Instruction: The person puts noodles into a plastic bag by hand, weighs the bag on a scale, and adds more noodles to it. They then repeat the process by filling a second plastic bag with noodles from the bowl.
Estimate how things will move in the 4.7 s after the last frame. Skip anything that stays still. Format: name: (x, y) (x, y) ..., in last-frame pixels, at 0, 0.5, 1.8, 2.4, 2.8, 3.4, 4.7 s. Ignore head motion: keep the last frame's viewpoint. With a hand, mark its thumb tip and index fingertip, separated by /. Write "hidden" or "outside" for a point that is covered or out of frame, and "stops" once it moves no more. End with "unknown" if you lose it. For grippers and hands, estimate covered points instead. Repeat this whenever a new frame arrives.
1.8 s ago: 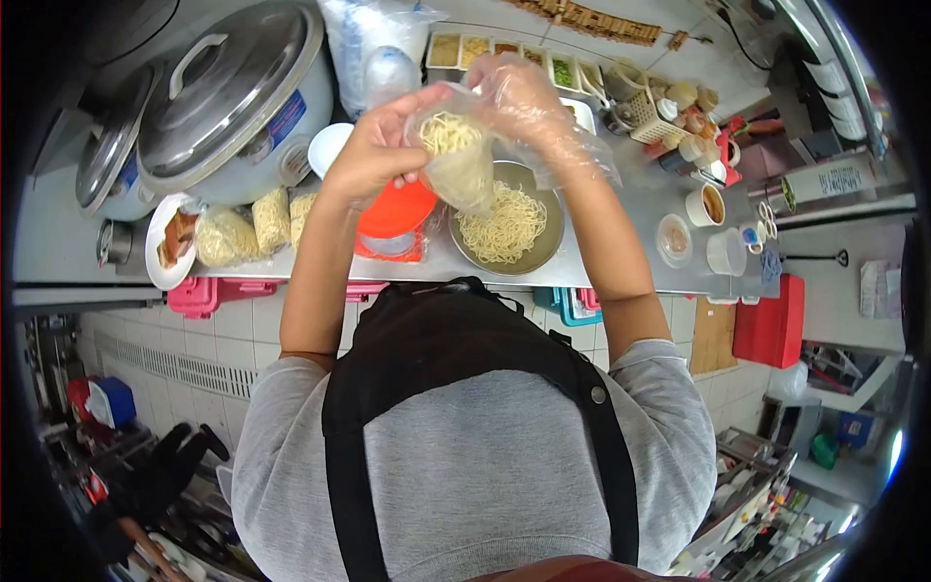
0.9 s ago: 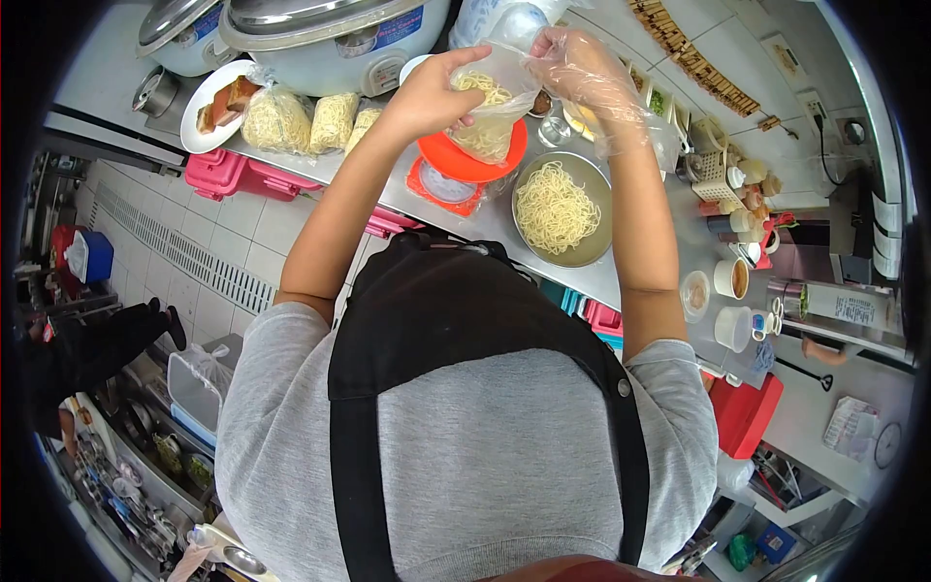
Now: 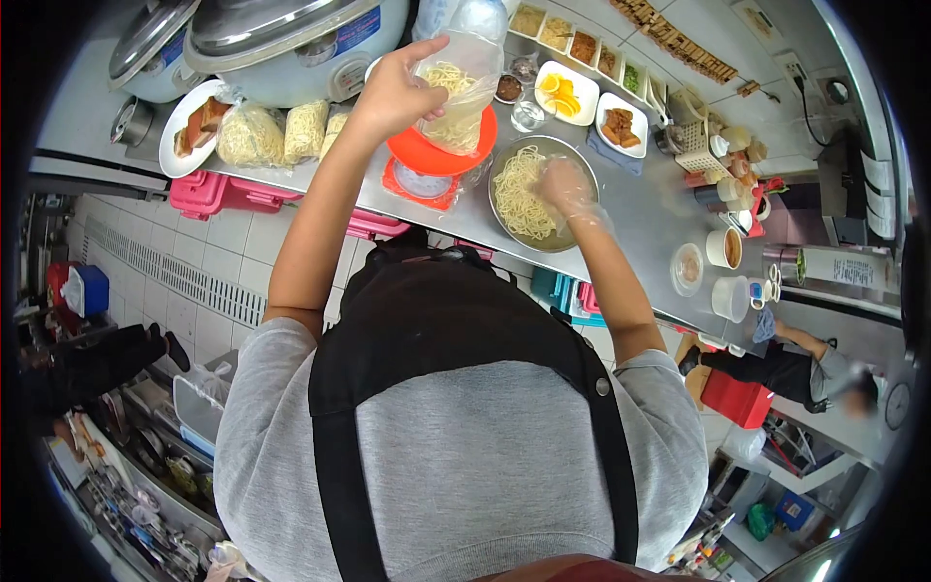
clear plastic bag of noodles: (457, 99) (522, 99) (527, 88) (459, 98) (457, 103) (458, 100) (335, 116)
left hand: (441, 92)/(446, 47) (520, 95)/(525, 44) (529, 84)/(537, 37) (456, 90)/(457, 45) (450, 88)/(450, 44) (445, 77)/(442, 36) (307, 91)/(313, 59)
right hand: (536, 181)/(548, 175) (637, 135)/(642, 142) (589, 23)/(597, 25) (506, 18)/(504, 10) (472, 51)/(464, 25) (467, 7)/outside (381, 97)/(410, 82)

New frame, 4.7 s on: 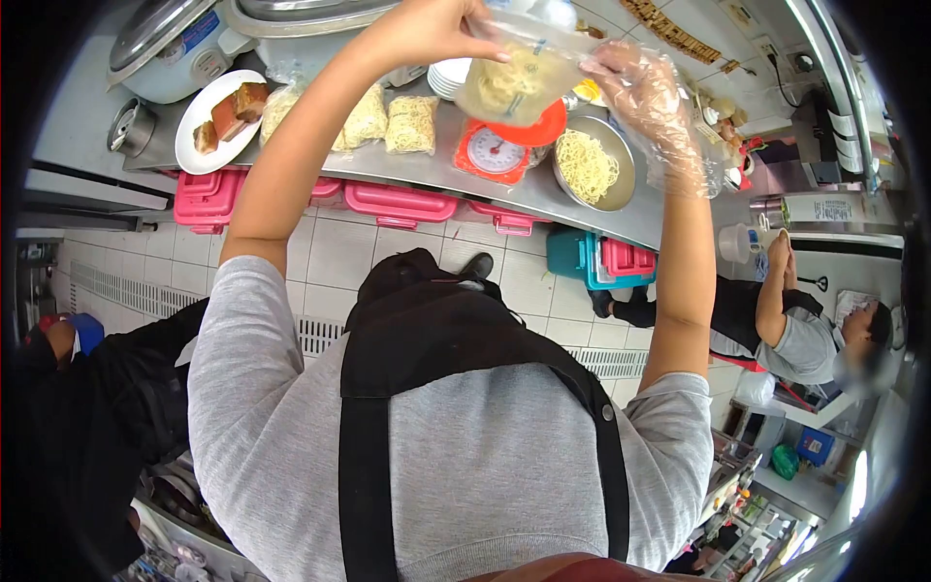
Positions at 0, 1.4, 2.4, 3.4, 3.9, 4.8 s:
clear plastic bag of noodles: (516, 76) (418, 158) (423, 175) (611, 158) (567, 185) (531, 234)
left hand: (485, 50)/(480, 24) (390, 147)/(397, 140) (425, 132)/(429, 151) (602, 152)/(600, 155) (563, 148)/(556, 164) (541, 219)/(537, 221)
right hand: (583, 69)/(592, 62) (468, 154)/(459, 145) (424, 215)/(403, 195) (608, 217)/(615, 210) (560, 219)/(560, 195) (544, 223)/(563, 215)

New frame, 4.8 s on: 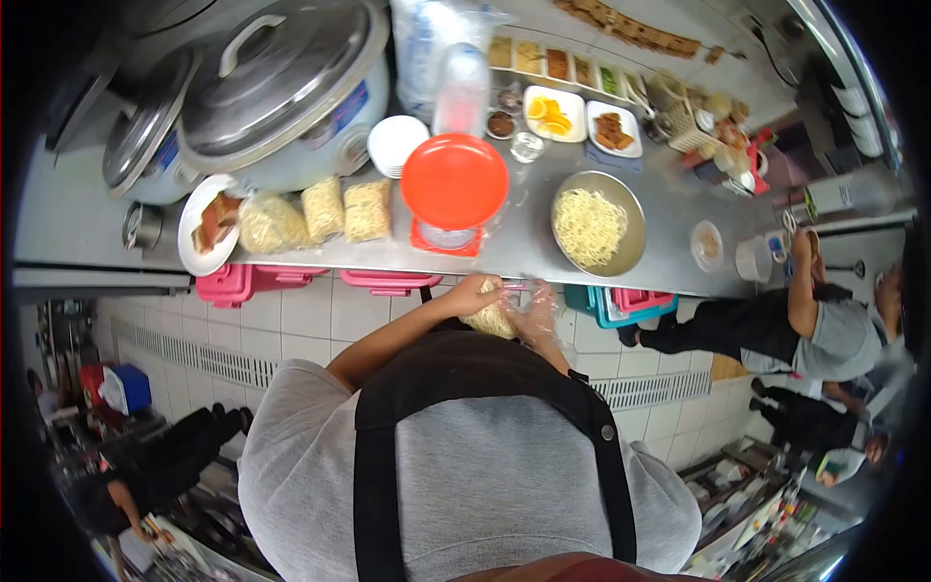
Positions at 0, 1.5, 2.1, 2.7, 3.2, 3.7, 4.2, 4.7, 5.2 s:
clear plastic bag of noodles: (492, 310) hidden (338, 196) stops
clear plastic bag: hidden (462, 93) (559, 156) (555, 155) (432, 126) (453, 132) (445, 128) (437, 128) (456, 125)
bunch of yellow noodles: (589, 227) (589, 227) (589, 227) (589, 227) (576, 228) (560, 219) (565, 226) (556, 223) (555, 224)
left hand: (504, 292)/(502, 292) (477, 81)/(488, 60) (518, 53)/(527, 58) (492, 178)/(509, 170) (405, 168)/(397, 143) (425, 163)/(409, 132) (415, 165)/(403, 136) (406, 175)/(396, 144) (423, 166)/(412, 131)
right hand: (505, 296)/(531, 281) (493, 294)/(497, 284) (598, 199)/(622, 183) (572, 203)/(589, 219) (571, 221)/(605, 211) (581, 220)/(599, 200) (597, 214)/(612, 200) (587, 212)/(594, 197) (570, 228)/(570, 209)

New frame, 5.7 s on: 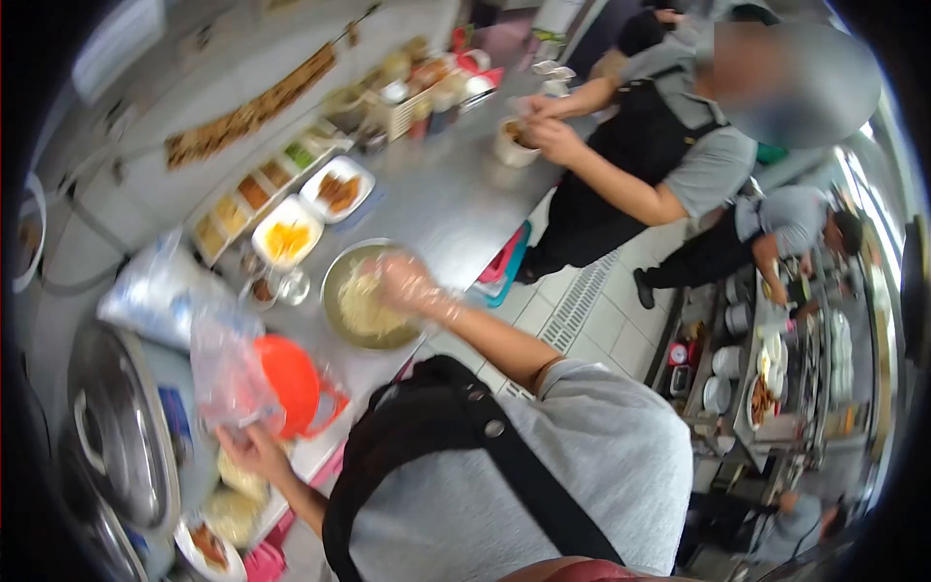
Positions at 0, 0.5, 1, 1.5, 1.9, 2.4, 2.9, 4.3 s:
clear plastic bag: (233, 371) (231, 353) (217, 386) (223, 380) (225, 360) (223, 371) (232, 352) (246, 332)
left hand: (240, 419)/(216, 414) (243, 410)/(220, 403) (238, 434)/(210, 425) (241, 426)/(216, 415) (241, 411)/(215, 398) (239, 418)/(215, 408) (244, 411)/(219, 403) (255, 396)/(225, 377)
right hand: (381, 291)/(369, 271) (377, 291)/(362, 267) (380, 310)/(352, 297) (377, 311)/(364, 293) (373, 295)/(370, 273) (378, 305)/(371, 269) (353, 323)/(370, 267) (355, 325)/(371, 271)

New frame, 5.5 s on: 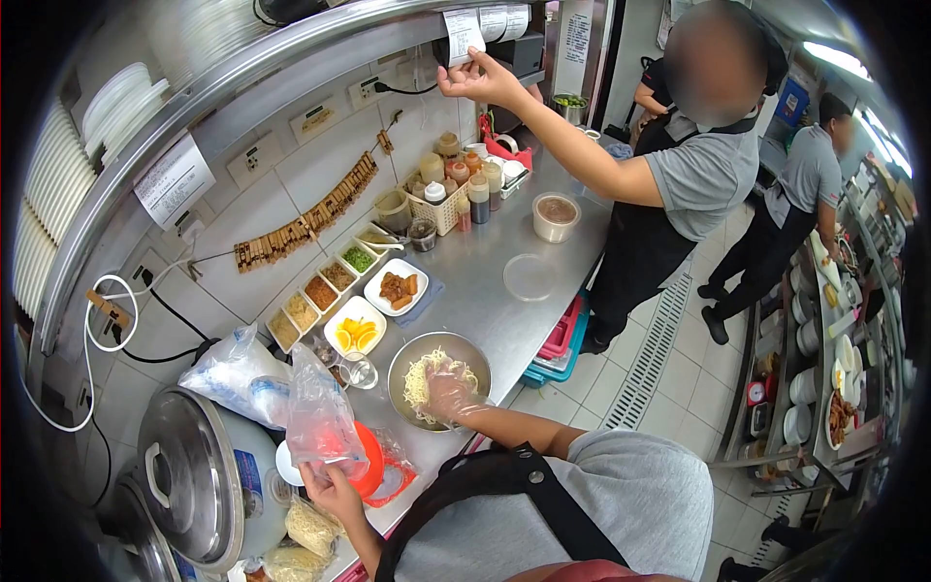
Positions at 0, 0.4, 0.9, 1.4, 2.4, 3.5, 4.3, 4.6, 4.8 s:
clear plastic bag: (321, 413) (323, 412) (322, 411) (313, 418) (306, 432) (319, 416) (317, 415) stops
left hand: (326, 467)/(301, 450) (330, 464)/(302, 447) (330, 463)/(303, 447) (318, 468)/(292, 457) (315, 479)/(291, 474) (325, 470)/(300, 455) stops

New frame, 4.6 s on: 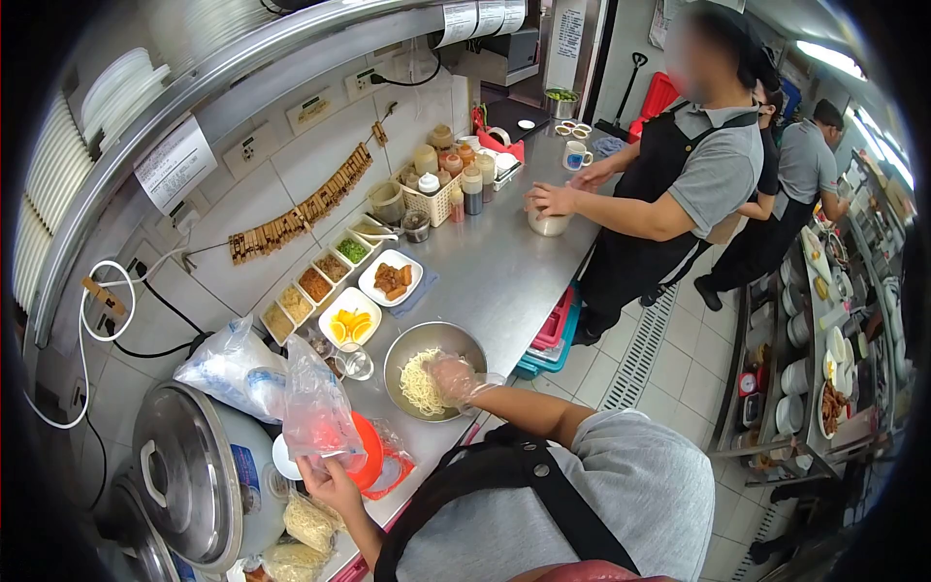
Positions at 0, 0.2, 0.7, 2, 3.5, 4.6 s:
clear plastic bag: (316, 406) (311, 409) (315, 409) (314, 409) (368, 322) (403, 350)
left hand: (325, 459)/(298, 444) (321, 462)/(295, 449) (324, 462)/(296, 447) (325, 462)/(301, 445) (381, 351)/(368, 322) (409, 372)/(385, 330)
right hand: (440, 381)/(430, 368) (441, 376)/(430, 359) (433, 384)/(425, 356) (430, 395)/(423, 359) (426, 381)/(413, 364) (406, 334)/(397, 342)

